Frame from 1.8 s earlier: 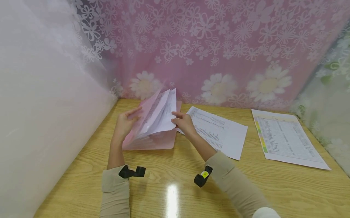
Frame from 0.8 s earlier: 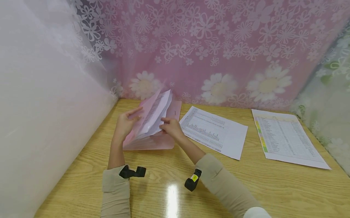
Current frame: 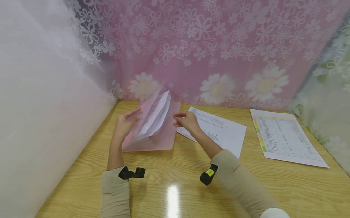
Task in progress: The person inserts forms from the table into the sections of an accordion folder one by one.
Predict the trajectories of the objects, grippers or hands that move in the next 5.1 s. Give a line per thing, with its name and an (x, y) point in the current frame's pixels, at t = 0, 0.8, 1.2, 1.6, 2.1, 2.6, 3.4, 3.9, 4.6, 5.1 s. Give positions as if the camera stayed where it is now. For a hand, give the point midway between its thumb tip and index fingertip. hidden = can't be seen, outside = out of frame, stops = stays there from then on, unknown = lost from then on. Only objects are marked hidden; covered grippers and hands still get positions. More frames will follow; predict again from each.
white form with gray table: (212, 131) (212, 131) (212, 132) (211, 131) (211, 132) (213, 137) (213, 138) (216, 134) (220, 131) (219, 130)
right hand: (178, 116) (224, 118) (235, 122) (238, 125) (240, 129) (245, 141) (242, 139) (241, 141) (246, 141) (242, 134)

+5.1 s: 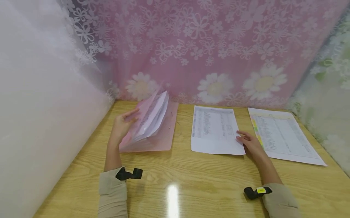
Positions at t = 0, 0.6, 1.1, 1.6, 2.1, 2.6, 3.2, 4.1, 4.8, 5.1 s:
white form with gray table: (216, 130) (214, 131) (213, 133) (213, 131) (214, 132) (216, 126) (213, 120) (199, 117) (187, 121) (181, 120)
right hand: (240, 134) (237, 136) (236, 137) (236, 137) (236, 136) (239, 132) (237, 127) (220, 126) (209, 126) (206, 124)

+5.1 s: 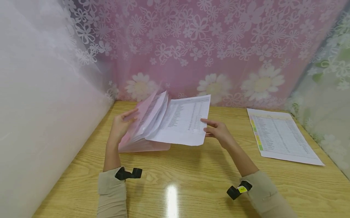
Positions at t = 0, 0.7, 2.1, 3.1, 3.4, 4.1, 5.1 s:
white form with gray table: (181, 120) (176, 120) (168, 120) (162, 121) (160, 121) stops
right hand: (206, 124) (201, 120) (186, 118) (174, 120) (170, 121) (166, 124) (170, 122)

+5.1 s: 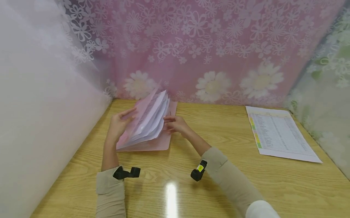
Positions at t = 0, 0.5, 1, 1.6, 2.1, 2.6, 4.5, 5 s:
right hand: (168, 121) (182, 119) unknown

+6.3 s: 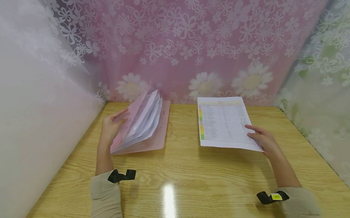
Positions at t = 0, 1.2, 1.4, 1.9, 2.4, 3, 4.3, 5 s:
form with yellow and green markings: (225, 122) (201, 119) (197, 118) (191, 116) (185, 116) (178, 119) (173, 120) (169, 120)
right hand: (248, 128) (223, 125) (219, 124) (211, 122) (205, 121) (198, 123) (193, 123) (189, 121)

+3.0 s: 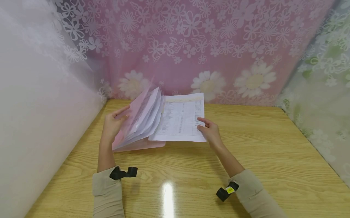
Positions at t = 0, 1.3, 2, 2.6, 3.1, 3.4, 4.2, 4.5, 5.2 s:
form with yellow and green markings: (180, 118) (175, 118) (172, 118) (168, 119) (166, 119) (165, 119) (165, 120) stops
right hand: (201, 122) (196, 122) (192, 120) (184, 121) (176, 121) (172, 122) (176, 122) (174, 123) (169, 124)

